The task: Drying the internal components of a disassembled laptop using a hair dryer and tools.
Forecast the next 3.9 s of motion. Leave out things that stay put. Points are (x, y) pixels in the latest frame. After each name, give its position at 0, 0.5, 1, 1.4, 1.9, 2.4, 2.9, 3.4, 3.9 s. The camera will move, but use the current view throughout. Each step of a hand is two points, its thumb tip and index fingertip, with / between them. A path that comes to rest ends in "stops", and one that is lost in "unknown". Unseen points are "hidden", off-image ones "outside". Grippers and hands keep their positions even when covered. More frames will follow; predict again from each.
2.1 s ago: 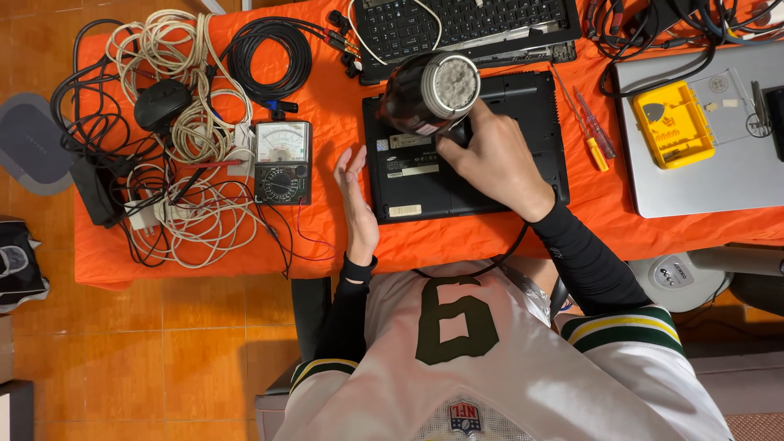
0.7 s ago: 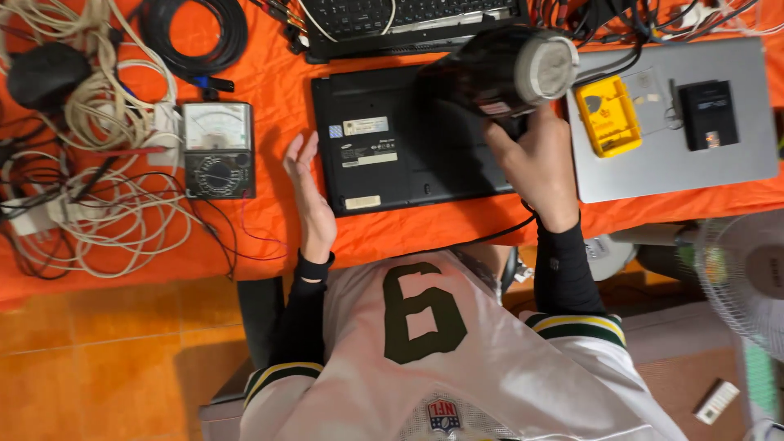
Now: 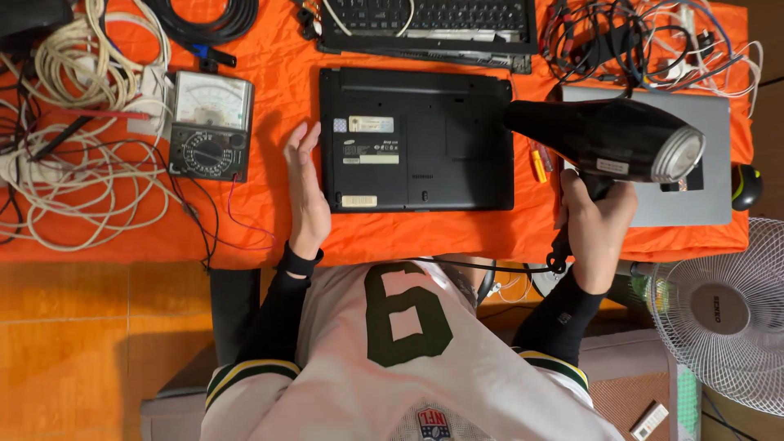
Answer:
black hair dryer: (609, 140) (623, 197) (618, 222) (600, 218) (571, 216) (572, 184) (600, 147) (462, 179) (427, 251)
left hand: (297, 157)/(313, 125) (301, 160)/(317, 129) (302, 161)/(318, 129) (306, 160)/(321, 129) (304, 158)/(315, 126) (306, 160)/(323, 129) (306, 164)/(325, 129) (311, 181)/(325, 146) (284, 187)/(292, 147)
right hand: (568, 173)/(569, 187) (588, 229)/(596, 227) (582, 248)/(589, 251) (568, 245)/(575, 237) (538, 244)/(542, 226) (523, 208)/(525, 193) (531, 172)/(548, 153) (453, 187)/(459, 167) (445, 252)/(450, 239)

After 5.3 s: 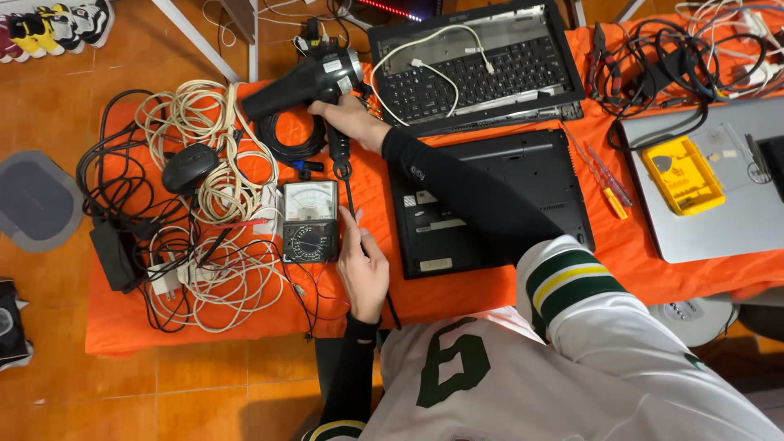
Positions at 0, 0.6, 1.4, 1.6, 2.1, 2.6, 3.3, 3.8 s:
black hair dryer: (312, 86) (333, 76) stops
left hand: (365, 233)/(341, 205) (391, 215)/(374, 195) (402, 143)/(403, 128) (401, 146)/(403, 134) stops
right hand: (312, 105)/(322, 111) (499, 106)/(486, 95) (530, 133)/(523, 123) (527, 138)/(520, 127) stops

